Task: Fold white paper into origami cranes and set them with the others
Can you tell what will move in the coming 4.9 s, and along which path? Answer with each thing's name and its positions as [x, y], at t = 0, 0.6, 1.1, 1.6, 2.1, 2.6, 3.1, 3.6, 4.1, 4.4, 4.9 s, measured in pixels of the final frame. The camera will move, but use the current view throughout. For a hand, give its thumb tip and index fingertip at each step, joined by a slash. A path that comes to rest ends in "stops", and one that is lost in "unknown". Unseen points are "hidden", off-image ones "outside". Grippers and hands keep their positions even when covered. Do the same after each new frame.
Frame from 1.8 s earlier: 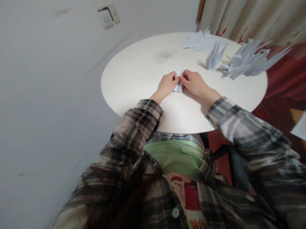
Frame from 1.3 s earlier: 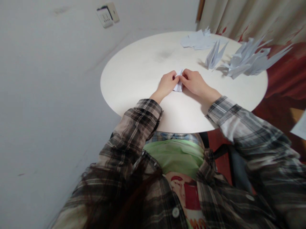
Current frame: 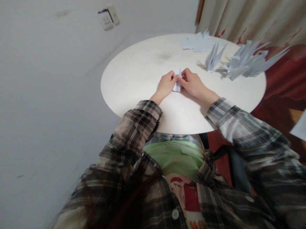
white folded paper crane: [178, 83] [179, 69] [177, 75] [174, 82] [174, 83] [181, 69] [187, 65] [185, 66] [182, 69] [177, 67] [179, 68]
left hand: [178, 74]/[176, 79] [178, 69]/[175, 66] [177, 71]/[175, 67] [179, 67]/[174, 67] [167, 64]/[169, 67] [177, 68]/[178, 74] [177, 74]/[178, 75] [178, 78]/[177, 77] [177, 79]/[177, 78] [172, 76]/[174, 74] [176, 75]/[178, 75]
right hand: [177, 78]/[179, 77] [174, 80]/[179, 76] [175, 82]/[178, 78] [175, 84]/[178, 82] [174, 86]/[177, 82] [179, 74]/[180, 72] [182, 68]/[185, 68] [180, 69]/[183, 68] [180, 74]/[181, 72] [182, 68]/[182, 70] [181, 72]/[181, 74]

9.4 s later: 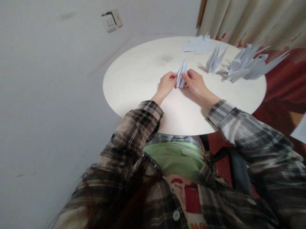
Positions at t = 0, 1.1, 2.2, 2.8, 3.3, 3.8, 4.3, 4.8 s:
right hand: [181, 73]/[182, 77] [180, 77]/[182, 79] [180, 82]/[181, 79] [180, 83]/[180, 79] [180, 84]/[180, 79] [180, 85]/[180, 80] [179, 81]/[179, 79] [178, 80]/[181, 78]

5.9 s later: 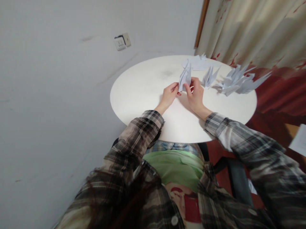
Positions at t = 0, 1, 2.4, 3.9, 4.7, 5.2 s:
white folded paper crane: [185, 78] [180, 80] stops
left hand: [180, 85]/[183, 87] [179, 92]/[178, 89] [174, 89]/[174, 88] [178, 92]/[180, 92] [178, 90]/[178, 91] [179, 89]/[178, 91]
right hand: [184, 83]/[184, 81] [178, 88]/[182, 89] [176, 85]/[180, 86] [179, 81]/[181, 87] [177, 82]/[178, 83] [179, 80]/[180, 86]

